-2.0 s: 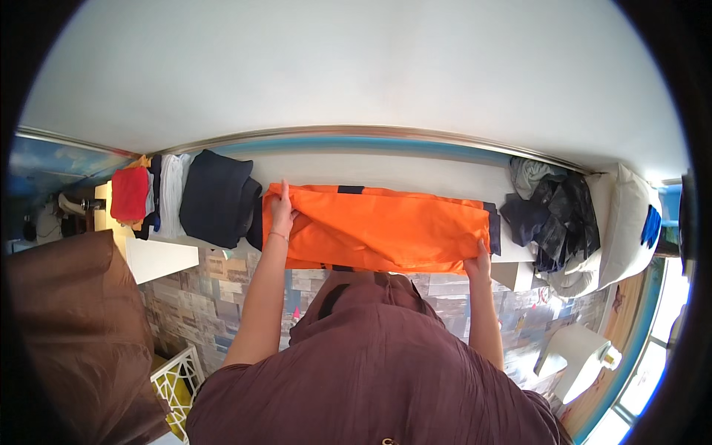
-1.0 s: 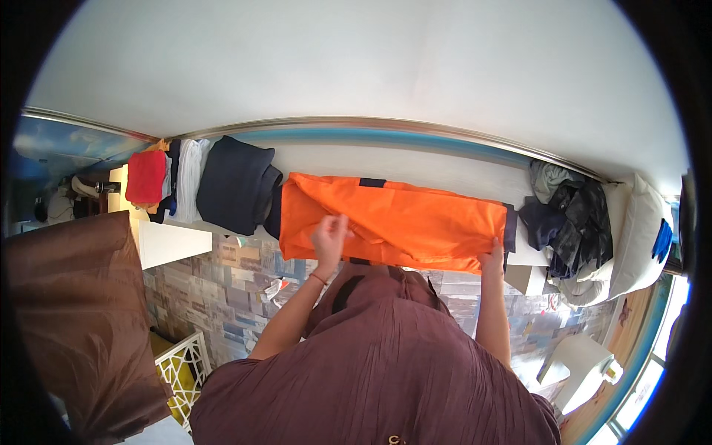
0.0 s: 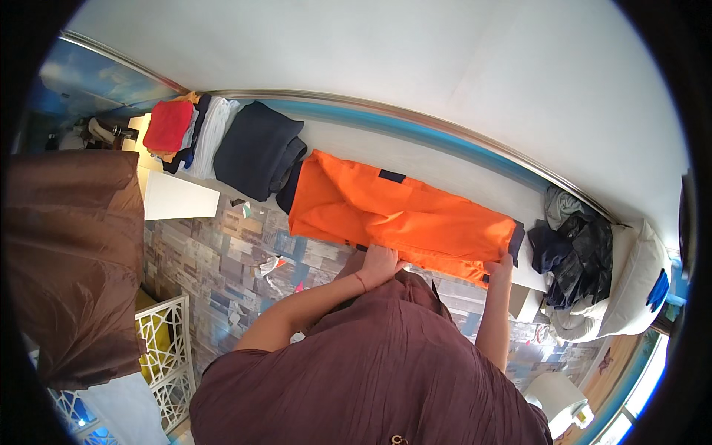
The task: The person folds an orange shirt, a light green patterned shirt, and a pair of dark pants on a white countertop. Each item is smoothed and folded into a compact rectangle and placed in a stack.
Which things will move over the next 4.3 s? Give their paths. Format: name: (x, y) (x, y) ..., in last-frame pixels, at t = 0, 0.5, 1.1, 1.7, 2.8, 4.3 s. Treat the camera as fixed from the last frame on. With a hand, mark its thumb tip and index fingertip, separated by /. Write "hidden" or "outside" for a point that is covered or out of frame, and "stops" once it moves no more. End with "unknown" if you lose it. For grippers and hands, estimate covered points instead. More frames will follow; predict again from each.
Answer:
orange shirt with navy collar: (400, 219) (404, 220) (405, 218) (406, 223) (400, 212) (392, 202)
left hand: (405, 264)/(393, 253) (359, 178)/(351, 167) (348, 167)/(340, 151) (352, 253)/(367, 232) (354, 157)/(338, 144) (349, 150)/(347, 146)
right hand: (489, 259)/(492, 244) (501, 248)/(494, 242) (500, 247)/(492, 242) (504, 253)/(498, 252) (473, 229)/(487, 217) (388, 170)/(386, 156)

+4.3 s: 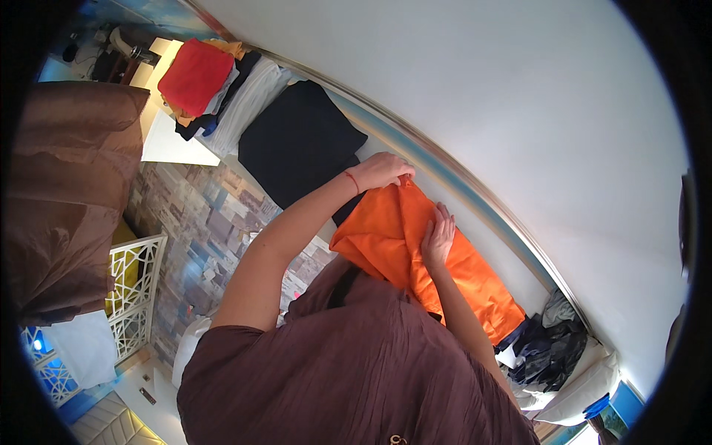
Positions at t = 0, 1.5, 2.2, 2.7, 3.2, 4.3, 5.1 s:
orange shirt with navy collar: (423, 258) (431, 257) (433, 265) (439, 269) (429, 254) (434, 250) (434, 246)
left hand: (400, 184)/(400, 178) (399, 183)/(394, 154) (407, 214)/(419, 193) (441, 316)/(463, 310) (418, 307)/(438, 308) (417, 300)/(423, 294) (414, 300)/(417, 298)
right hand: (431, 221)/(436, 207) (414, 220)/(426, 199) (496, 309)/(514, 304) (482, 302)/(492, 289) (482, 324)/(483, 311) (475, 285)/(470, 291) (480, 288)/(479, 294)

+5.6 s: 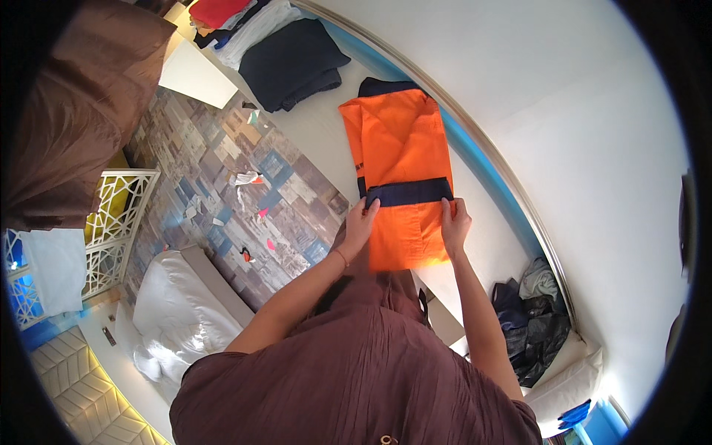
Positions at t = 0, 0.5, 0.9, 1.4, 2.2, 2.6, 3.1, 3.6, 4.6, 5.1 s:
orange shirt with navy collar: (403, 176) (405, 176) (403, 199) (403, 171) (408, 197) (409, 197) (414, 164) (402, 177) (418, 182) (423, 184)
left hand: (378, 203)/(371, 207) (367, 222)/(393, 215) (365, 246)/(387, 241) (366, 177)/(369, 182) (371, 207)/(362, 212) (365, 174)/(352, 175) (354, 180)/(354, 173) (359, 182)/(349, 168) (431, 177)/(426, 167) (456, 173)/(467, 181)
right hand: (443, 199)/(448, 208) (453, 213)/(433, 202) (444, 255)/(430, 230) (447, 190)/(448, 201) (444, 223)/(446, 233) (447, 185)/(460, 190) (457, 186)/(463, 177) (441, 217)/(444, 220) (451, 209)/(463, 213) (434, 204)/(443, 205)

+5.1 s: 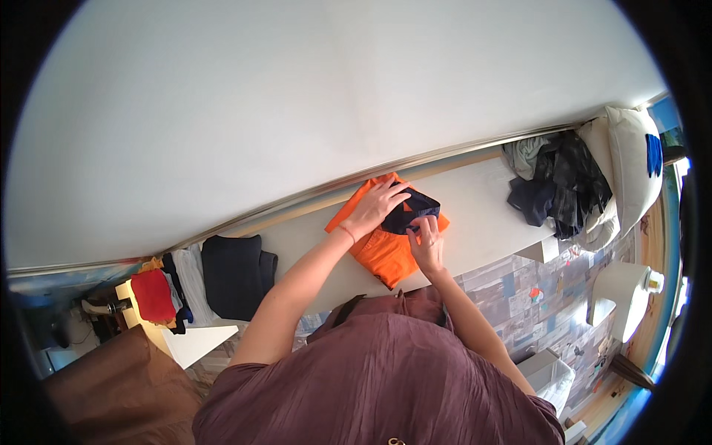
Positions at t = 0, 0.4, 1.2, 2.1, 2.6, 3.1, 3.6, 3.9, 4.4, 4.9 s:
orange shirt with navy collar: (389, 234) (391, 234) (391, 232) (408, 242) stops
left hand: (393, 199)/(404, 194) (394, 195)/(386, 192) (360, 219)/(347, 203) (397, 238)/(400, 205) (392, 196)/(376, 200) (385, 201)/(382, 204) (386, 200)/(385, 209) (390, 205)/(382, 207) (382, 210)/(382, 218) (370, 222)/(373, 222)
right hand: (411, 231)/(415, 224) (411, 192)/(411, 181) (416, 238)/(421, 234) (409, 244)/(415, 219) (424, 195)/(435, 193) (418, 195)/(420, 203) (425, 196)/(425, 203) (425, 199)/(425, 203) (437, 211)/(433, 212) (436, 211)/(436, 210)

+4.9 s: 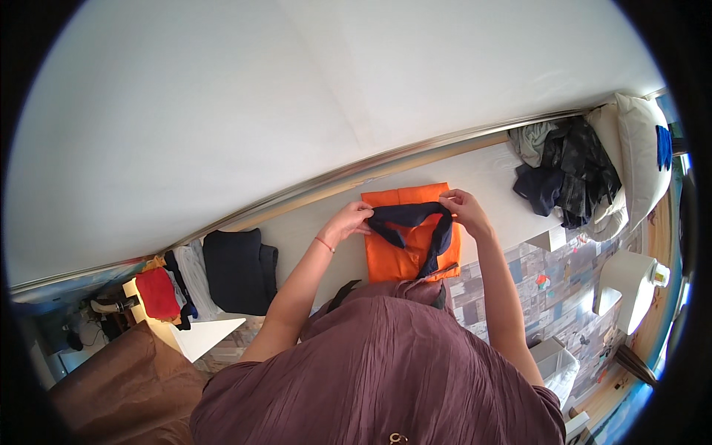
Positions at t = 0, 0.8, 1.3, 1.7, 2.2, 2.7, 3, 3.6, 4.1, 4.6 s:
left hand: (372, 212)/(375, 211) (374, 217)/(379, 206) (373, 213)/(373, 204) (394, 216)/(384, 204) (379, 205)/(375, 202) (384, 195)/(379, 194) (389, 193)/(387, 192) (380, 194)/(379, 192) (379, 232)/(377, 230) (401, 260)/(388, 249)
right hand: (440, 200)/(440, 199) (395, 255)/(391, 252) (408, 242)/(408, 238) (432, 204)/(437, 192) (439, 199)/(442, 193) (431, 193)/(435, 187) (428, 192)/(429, 190) (446, 197)/(452, 204) (403, 243)/(412, 238) (410, 279)/(415, 279)

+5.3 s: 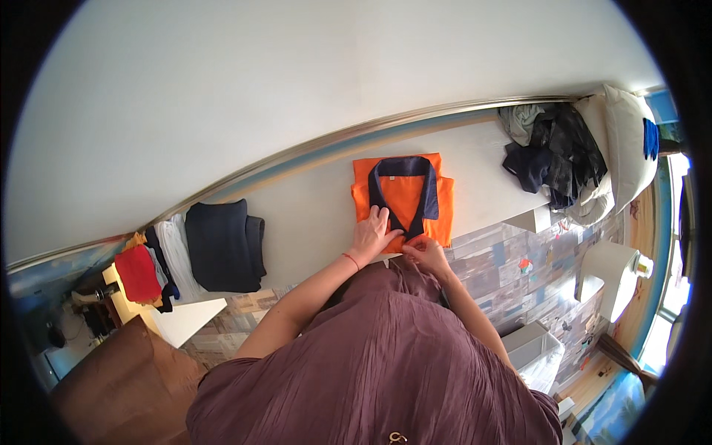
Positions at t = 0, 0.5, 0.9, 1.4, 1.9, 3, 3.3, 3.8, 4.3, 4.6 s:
orange shirt with navy collar: (402, 204) (402, 203) (403, 201) (400, 201) (403, 200) (401, 203) (403, 199) (336, 234) (223, 248) (229, 244)
left hand: (400, 232)/(384, 218) (362, 218)/(360, 218) (375, 215)/(369, 215) (371, 211)/(371, 216) (373, 212)/(368, 214) (355, 206)/(354, 218) (376, 198)/(371, 210) (322, 261)/(309, 255) (227, 270)/(223, 269) (241, 269)/(236, 280)
right hand: (404, 245)/(409, 249) (420, 220)/(434, 226) (426, 215)/(436, 215) (381, 200)/(388, 194) (381, 186)/(386, 178) (450, 168)/(455, 162) (434, 189)/(443, 197) (350, 215)/(354, 191) (219, 220)/(214, 197) (242, 210)/(235, 191)

